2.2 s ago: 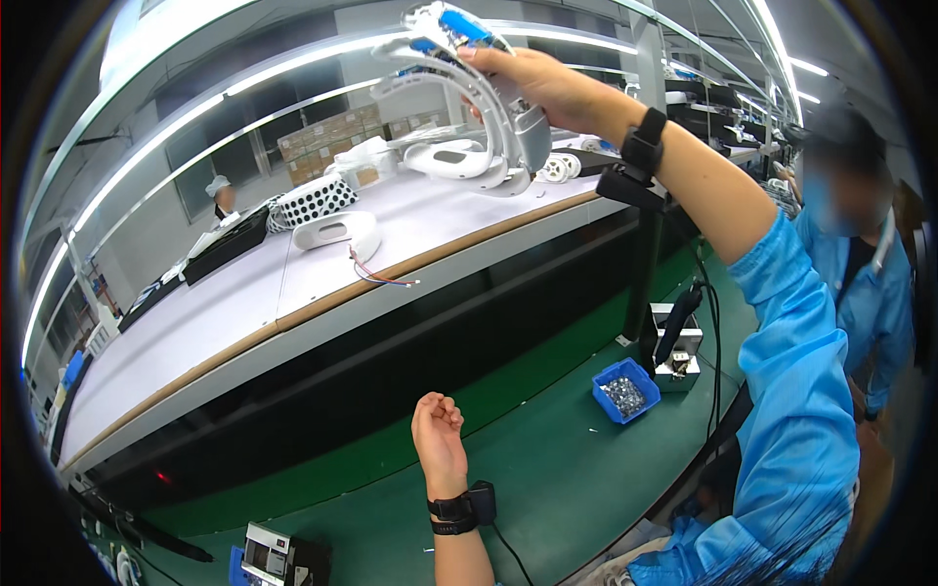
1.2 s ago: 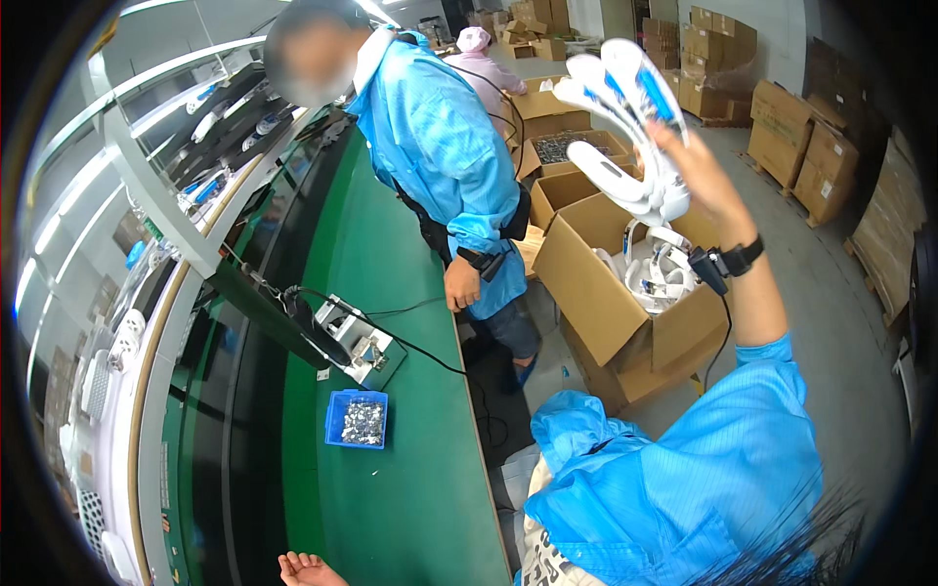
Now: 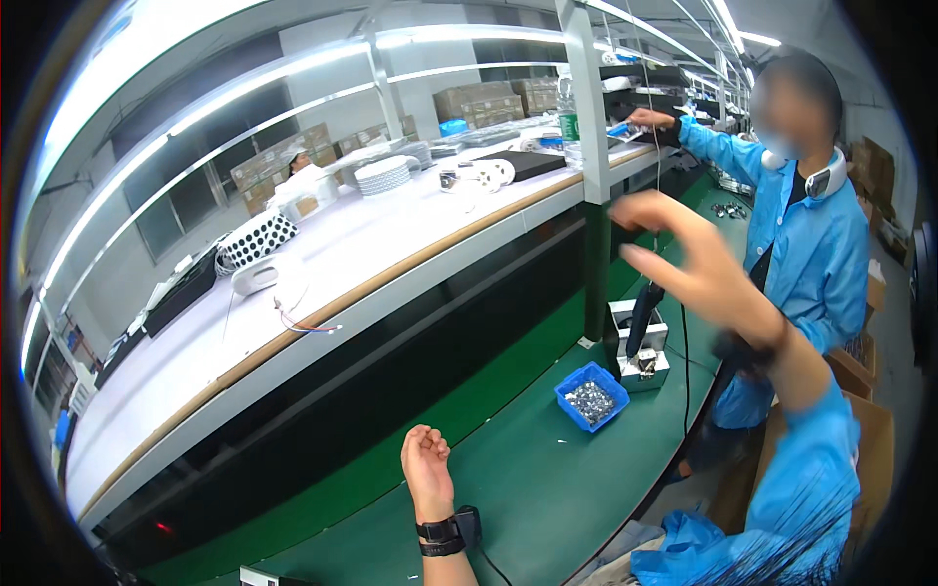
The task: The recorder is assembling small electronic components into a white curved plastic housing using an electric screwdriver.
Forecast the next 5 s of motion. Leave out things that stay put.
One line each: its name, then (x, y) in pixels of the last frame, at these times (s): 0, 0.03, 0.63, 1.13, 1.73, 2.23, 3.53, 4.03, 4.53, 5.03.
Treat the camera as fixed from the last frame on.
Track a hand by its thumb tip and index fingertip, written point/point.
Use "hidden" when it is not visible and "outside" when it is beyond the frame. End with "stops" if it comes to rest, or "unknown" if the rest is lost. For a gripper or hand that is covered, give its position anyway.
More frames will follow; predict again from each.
white curved housing with red and blue wires: (273, 274) (273, 274) (273, 274) (273, 274) (294, 265) (403, 442) (402, 503) (414, 507) (406, 506) (389, 503)
left hand: (423, 428)/(431, 430) (428, 425)/(436, 428) (418, 424)/(426, 426) (409, 424)/(418, 421) (371, 435)/(377, 430) (319, 461)/(328, 445) (324, 449)/(349, 460) (299, 453)/(326, 459) (285, 466)/(309, 470) (269, 484)/(285, 491)
right hand: (644, 254)/(636, 211) (606, 224)/(600, 184) (486, 181)/(460, 163) (461, 173)/(453, 137) (285, 239)/(269, 227) (348, 376)/(317, 382) (382, 493)/(368, 490) (394, 495)/(387, 495) (397, 494)/(402, 508) (398, 487)/(392, 512)

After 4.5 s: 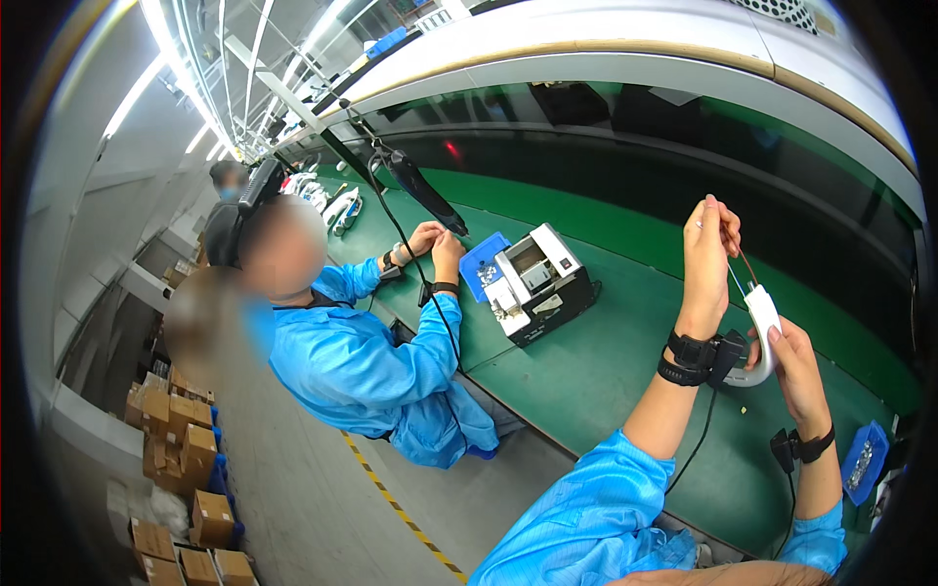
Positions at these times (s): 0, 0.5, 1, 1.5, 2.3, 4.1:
white curved housing with red and blue wires: (765, 343) (750, 320) (744, 306) (741, 307) (746, 294) (738, 317)
left hand: (710, 195)/(726, 221) (669, 192)/(680, 212) (639, 196)/(652, 194) (576, 205)/(543, 199) (641, 217)/(652, 208) (762, 264)/(773, 262)
right hand: (769, 326)/(751, 337) (769, 320)/(738, 329) (759, 318)/(736, 328) (756, 316)/(733, 327) (767, 305)/(738, 315) unknown

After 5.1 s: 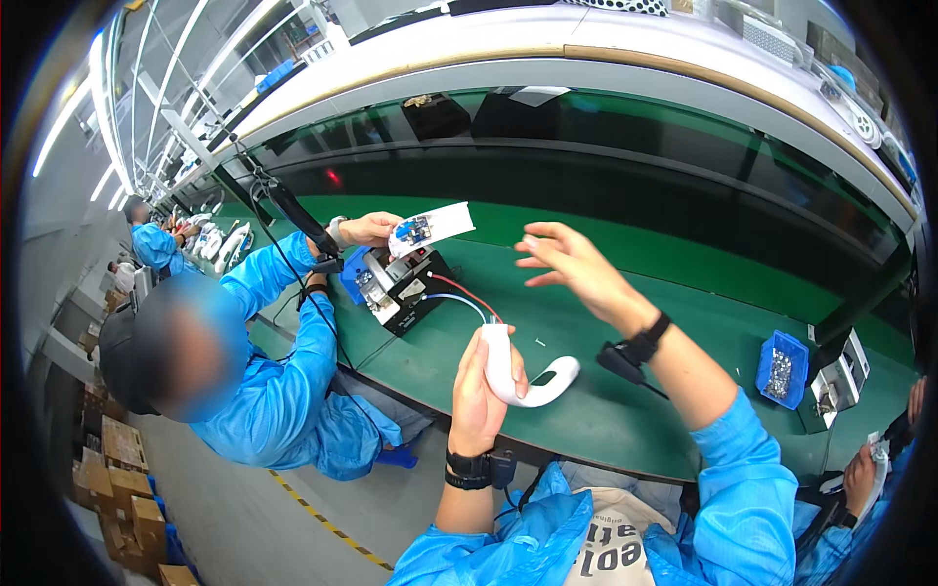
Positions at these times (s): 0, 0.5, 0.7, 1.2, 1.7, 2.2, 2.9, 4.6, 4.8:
white curved housing with red and blue wires: (507, 385) (496, 403) (507, 395) (631, 389) (681, 385) (697, 386) (706, 353) (737, 341) (744, 340)
white curved piece with circuit board: (431, 229) (447, 235) (549, 262) (741, 350) (798, 375) (821, 409) (821, 411) (795, 396) (809, 393)
left hand: (478, 336)/(512, 330) (477, 365)/(498, 360) (497, 357)/(511, 354) (635, 357)/(644, 364) (697, 356)/(694, 354) (722, 356)/(715, 359) (676, 326)/(719, 316) (742, 351)/(747, 355) (751, 351)/(754, 353)
right hand: (531, 238)/(527, 230) (478, 217)/(471, 225) (578, 241)/(568, 245) (707, 385)/(711, 352) (707, 390)/(716, 367) (709, 389)/(726, 365) (718, 398)/(723, 389) (722, 404)/(724, 390) (732, 402)/(737, 385)

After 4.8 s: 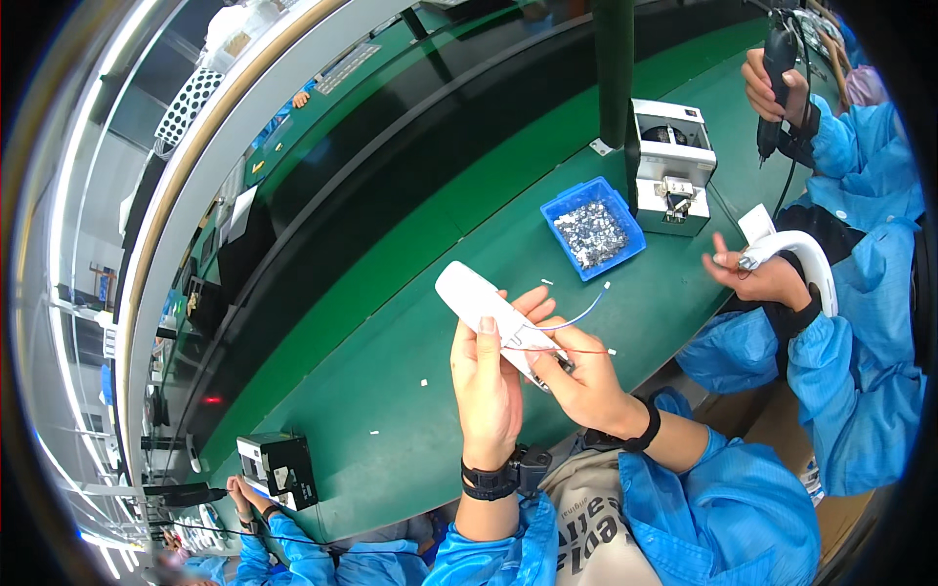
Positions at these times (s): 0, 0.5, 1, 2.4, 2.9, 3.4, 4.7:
white curved housing with red and blue wires: (473, 300) (464, 309) (459, 274) (469, 281) (465, 284) (457, 286) (450, 278)
white curved piece with circuit board: (536, 356) (532, 378) (532, 353) (526, 373) (527, 374) stops
white two-armed hinged housing assembly: (800, 252) (800, 252) (800, 252) (800, 252) (653, 320) (652, 302) (385, 425)
left hand: (477, 315)/(504, 292) (486, 337)/(517, 326) (484, 317)/(518, 319) (471, 321)/(499, 307) (468, 323)/(465, 298) (460, 323)/(476, 304) (460, 317)/(480, 293)
right hand: (531, 358)/(520, 337) (528, 375)/(520, 353) (576, 327)/(570, 321) (619, 362)/(612, 345) (633, 362)/(668, 287) (641, 347)/(662, 277) (670, 225)/(670, 206)

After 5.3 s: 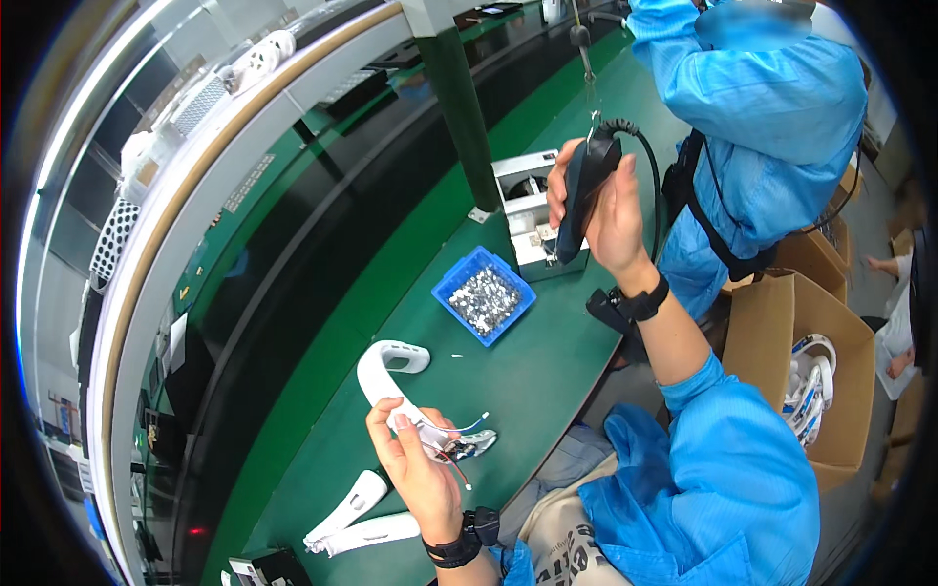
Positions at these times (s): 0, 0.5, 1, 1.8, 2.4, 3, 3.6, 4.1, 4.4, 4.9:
white curved housing with red and blue wires: (377, 379) (392, 382) (415, 373) (411, 371) (405, 377) (402, 383) (403, 379) (397, 385) (412, 374) (409, 380)
white curved piece with circuit board: (467, 444) (478, 439) (482, 429) (474, 431) (470, 443) (468, 445) (473, 446) (466, 450) (477, 434) (473, 443)
black electric screwdriver: (583, 190) (560, 195) (557, 238) (344, 413) (535, 258) (485, 211) stops
left hand: (399, 415)/(398, 400) (446, 418)/(411, 400) (476, 414)/(437, 387) (474, 414)/(442, 385) (444, 416)/(432, 395) (441, 421)/(425, 400) (444, 419)/(427, 397) (441, 422)/(423, 401) (464, 412)/(449, 388) (461, 416)/(443, 391)
right hand: (633, 154)/(558, 162) (599, 165)/(539, 182) (680, 165)/(558, 200) (633, 309)/(423, 378) (630, 187)/(522, 211) (580, 271)/(599, 219) (488, 318)/(483, 317) (477, 318)/(475, 313) (484, 308)/(482, 305) (482, 313)/(472, 301)

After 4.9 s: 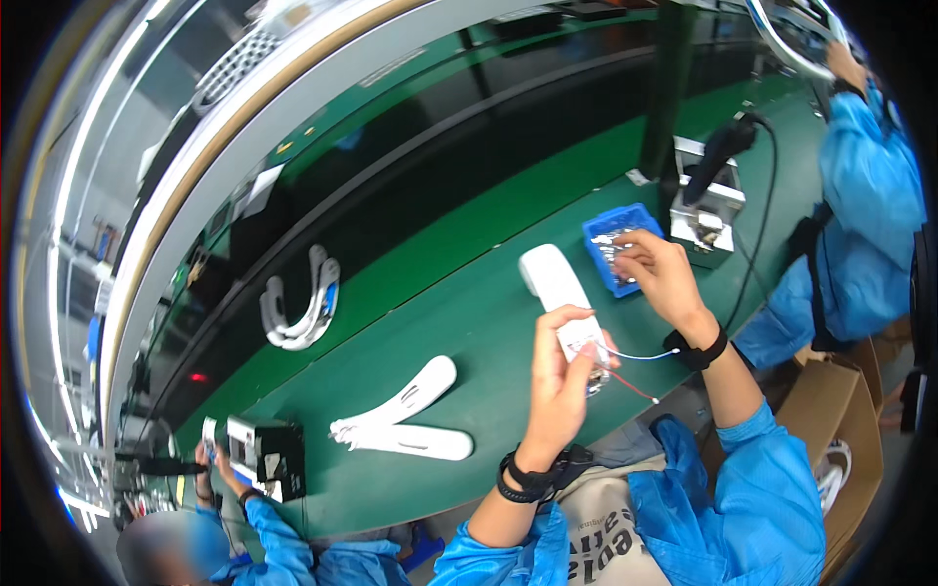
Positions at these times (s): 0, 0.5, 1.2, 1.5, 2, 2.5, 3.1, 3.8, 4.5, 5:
white curved housing with red and blue wires: (555, 287) (559, 282) (557, 279) (555, 279) (558, 280) (561, 280) (572, 272) (576, 273) (577, 268) (572, 264)
white curved piece with circuit board: (592, 375) (596, 375) (595, 373) (593, 373) (599, 372) (613, 373) (621, 362) stops
black electric screwdriver: (717, 160) (717, 160) (717, 160) (717, 160) (717, 160) (750, 174) (783, 186) (753, 177) (750, 186) (773, 171)
small metal clip: (616, 249) (613, 321) (595, 323) hidden hidden hidden hidden hidden hidden hidden
left hand: (592, 343)/(586, 311) (592, 349)/(585, 310) (581, 340)/(581, 307) (576, 336)/(580, 305) (587, 334)/(582, 314) (587, 332)/(579, 311) (601, 323)/(596, 305) (603, 324)/(602, 303) stops
right hand: (623, 261)/(618, 247) (626, 317)/(616, 310) (592, 337)/(609, 317) (603, 324)/(608, 317) (719, 219)/(739, 185) (733, 155)/(725, 151) (861, 210)/(765, 184) (844, 232)/(696, 219) (819, 209)/(681, 223) (834, 230)/(632, 255)

